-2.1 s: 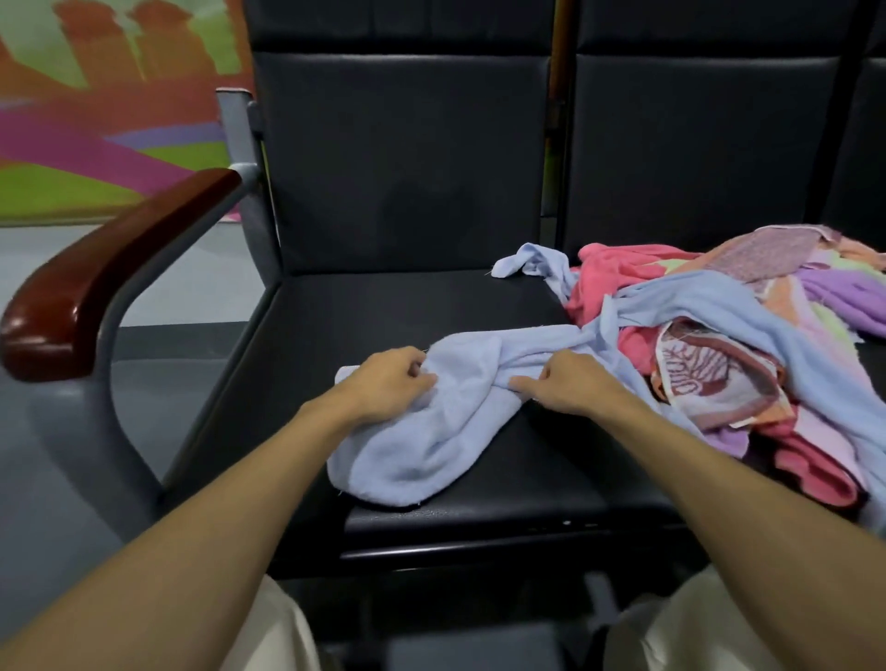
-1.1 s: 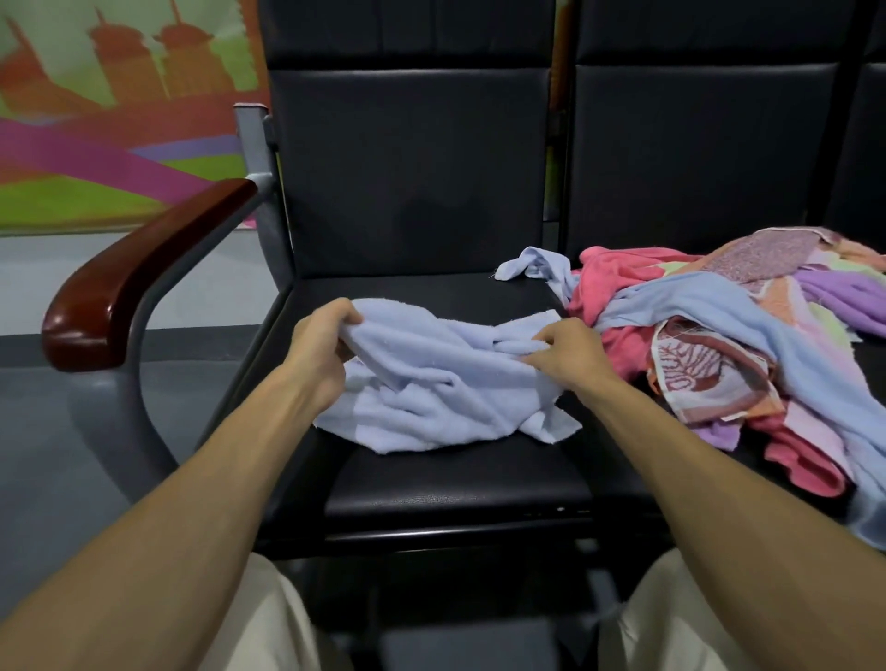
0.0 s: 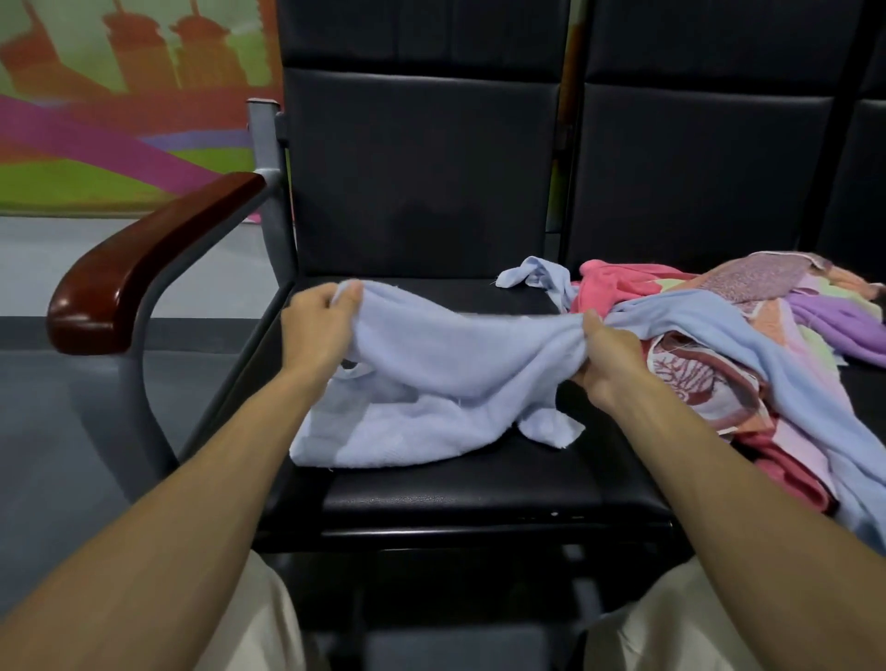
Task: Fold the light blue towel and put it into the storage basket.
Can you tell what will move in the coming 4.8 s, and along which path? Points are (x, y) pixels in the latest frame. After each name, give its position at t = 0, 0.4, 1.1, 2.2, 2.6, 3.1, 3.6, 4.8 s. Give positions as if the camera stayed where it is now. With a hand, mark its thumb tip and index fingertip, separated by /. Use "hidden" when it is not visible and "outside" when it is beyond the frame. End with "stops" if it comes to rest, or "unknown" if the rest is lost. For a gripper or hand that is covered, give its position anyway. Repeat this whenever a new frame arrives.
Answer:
light blue towel: (440, 374) (444, 367) (437, 306) (430, 309) (396, 292) (410, 337) (383, 319) (436, 440)
left hand: (353, 280)/(350, 318) (354, 290)/(364, 300) (218, 166)/(242, 140) outside outside outside outside (346, 343)/(352, 313)
right hand: (580, 309)/(568, 325) (574, 305)/(561, 302) (657, 164)/(671, 128) outside outside (817, 14)/outside outside (528, 329)/(515, 308)

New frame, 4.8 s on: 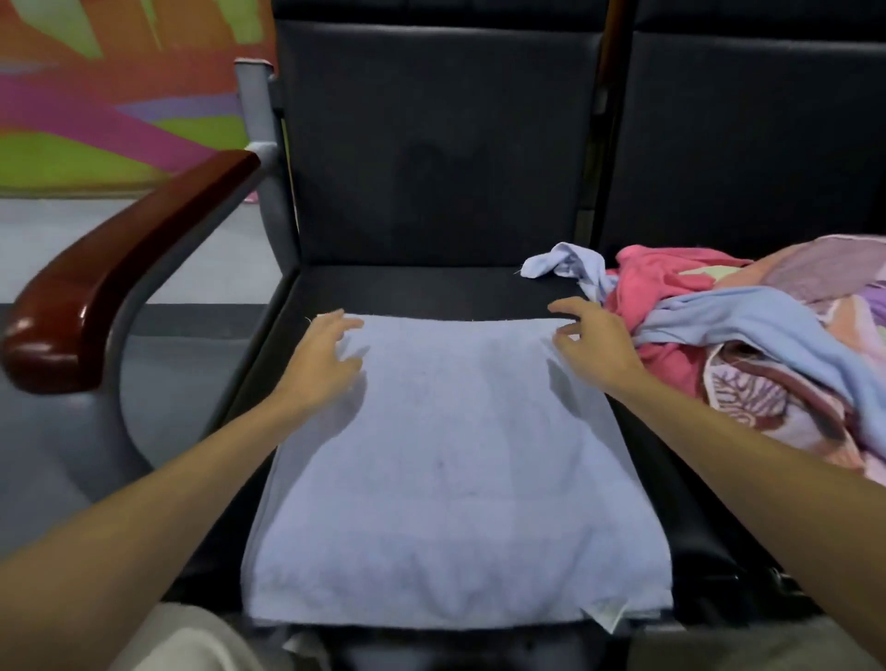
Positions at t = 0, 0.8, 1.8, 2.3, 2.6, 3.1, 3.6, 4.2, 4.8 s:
light blue towel: (460, 463) (457, 483) (457, 450) (462, 452) (458, 451) (456, 466) (454, 506) (455, 438) (440, 438)
left hand: (357, 354)/(362, 318) (395, 589)/(385, 571) (411, 547)/(415, 529) (336, 499)/(331, 521) (304, 489)/(284, 526) (264, 492)/(274, 499) (259, 398)/(275, 403) (326, 346)/(330, 343) (326, 411)/(305, 420)
right hand: (565, 336)/(549, 310) outside/(567, 565) (553, 606)/(528, 494) (609, 478)/(610, 481) (620, 483)/(637, 471) (638, 492)/(643, 494) (638, 464)/(636, 449) (573, 377)/(567, 373) (502, 392)/(493, 386)

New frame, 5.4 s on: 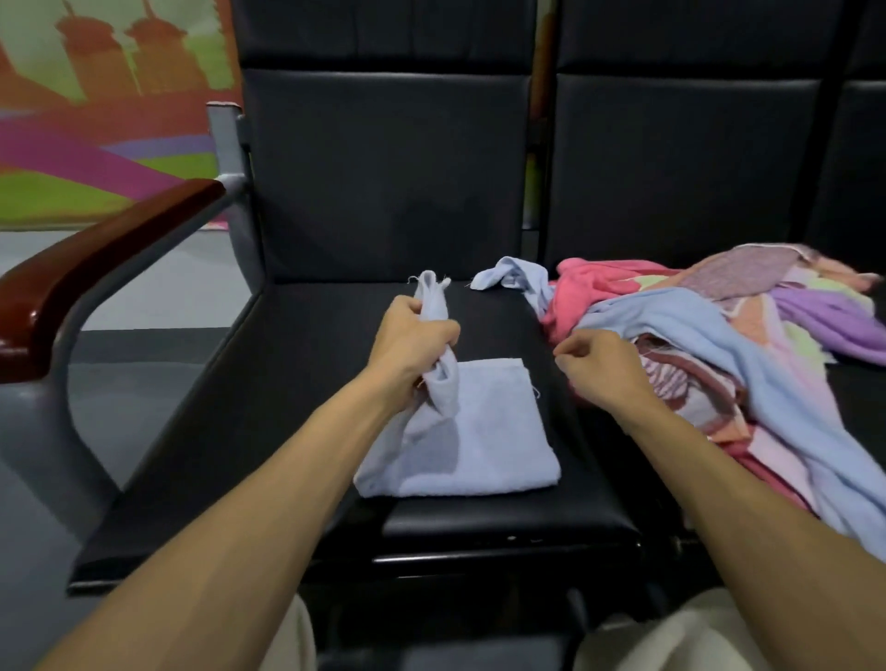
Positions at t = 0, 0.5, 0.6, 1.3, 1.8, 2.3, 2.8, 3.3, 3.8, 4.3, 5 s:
light blue towel: (460, 422) (480, 426) (484, 425) (389, 413) (384, 395) (386, 412) (393, 415) (401, 423) (349, 404) outside outside
left hand: (451, 337)/(439, 318) (518, 383)/(528, 385) (489, 374)/(508, 368) (351, 452)/(344, 429) (328, 405)/(338, 393) (321, 381)/(326, 382) (343, 364)/(321, 362) (350, 389)/(344, 393) (308, 347)/(302, 326) outside outside
right hand: (566, 355)/(551, 352) (569, 371)/(555, 369) (544, 379)/(532, 379) (406, 403)/(396, 379) (421, 471)/(427, 407) (442, 413)/(436, 410) (443, 399)/(448, 395) (453, 429)/(443, 401) (413, 431)/(411, 414) outside outside

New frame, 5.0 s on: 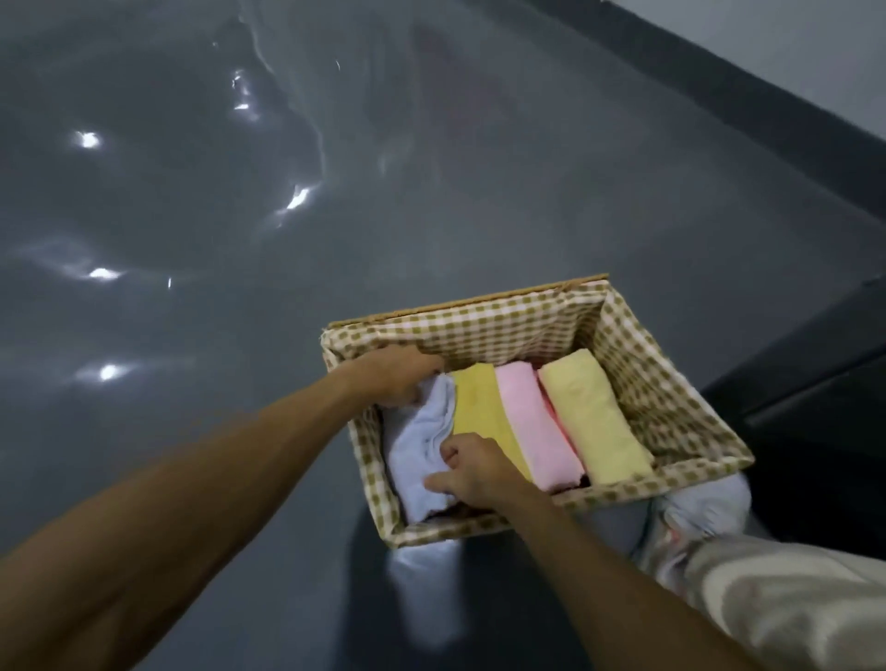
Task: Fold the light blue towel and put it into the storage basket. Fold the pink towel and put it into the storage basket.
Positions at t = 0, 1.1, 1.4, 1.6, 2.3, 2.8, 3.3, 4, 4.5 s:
left hand: (423, 389)/(434, 375) outside unknown

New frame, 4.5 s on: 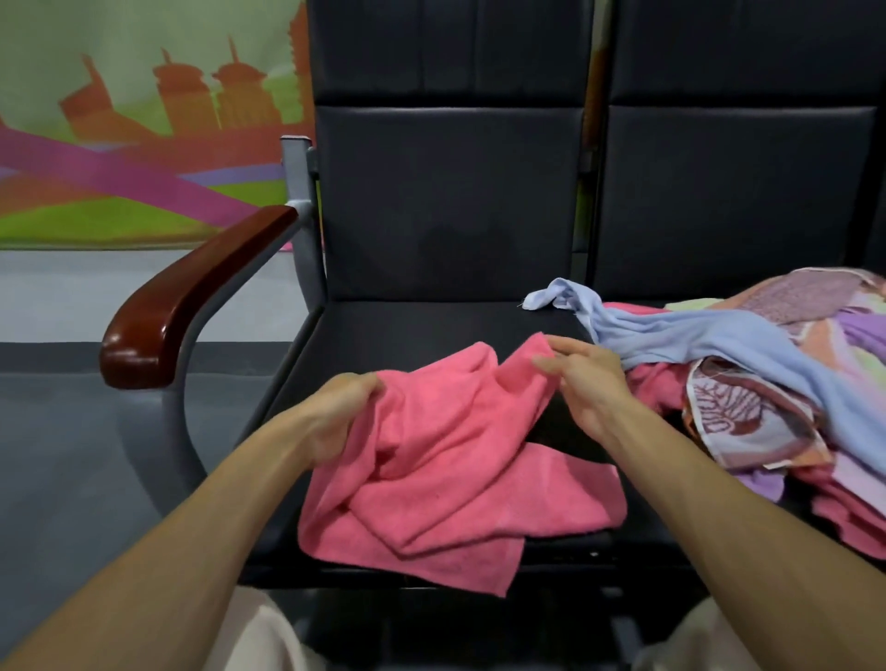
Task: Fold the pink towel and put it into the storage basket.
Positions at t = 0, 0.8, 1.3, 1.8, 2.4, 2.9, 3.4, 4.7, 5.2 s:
pink towel: (450, 463) (451, 459) (467, 335) (457, 302) (462, 332) (431, 334) (449, 402) (453, 423) (445, 404)
left hand: (380, 394)/(389, 399) (340, 344)/(349, 352) (256, 130)/(290, 128) outside (127, 21)/outside outside/(36, 23) (97, 148)/(160, 139) (380, 343)/(376, 316) (338, 517)/(344, 475)
right hand: (528, 364)/(530, 338) (522, 395)/(520, 397) (624, 139)/(609, 141) outside outside outside (761, 133)/(706, 102) (534, 342)/(530, 325) (538, 518)/(541, 480)

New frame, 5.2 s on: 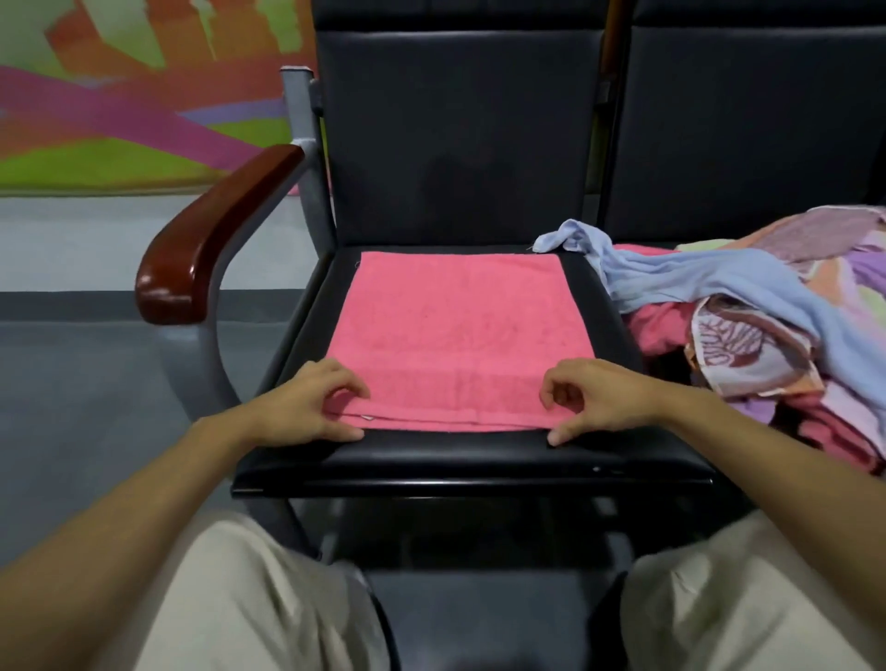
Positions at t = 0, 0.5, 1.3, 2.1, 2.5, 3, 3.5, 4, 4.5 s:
pink towel: (460, 340) (463, 345) (462, 341) (461, 398) (460, 374) (454, 368) (449, 368) (515, 373) (536, 377)
left hand: (366, 439)/(368, 404) (384, 428)/(371, 405) (388, 411)/(374, 390) (296, 386)/(317, 384) (319, 302)/(349, 301) (350, 311)/(350, 295) (350, 347)/(341, 357) (495, 284)/(495, 278) (595, 338)/(588, 358)
right hand: (546, 440)/(550, 408) (554, 408)/(547, 399) (566, 387)/(579, 388) (595, 423)/(619, 434) (575, 323)/(579, 333) (548, 312)/(541, 312) (498, 358)/(492, 341) (616, 316)/(595, 313) (618, 331)/(605, 328)

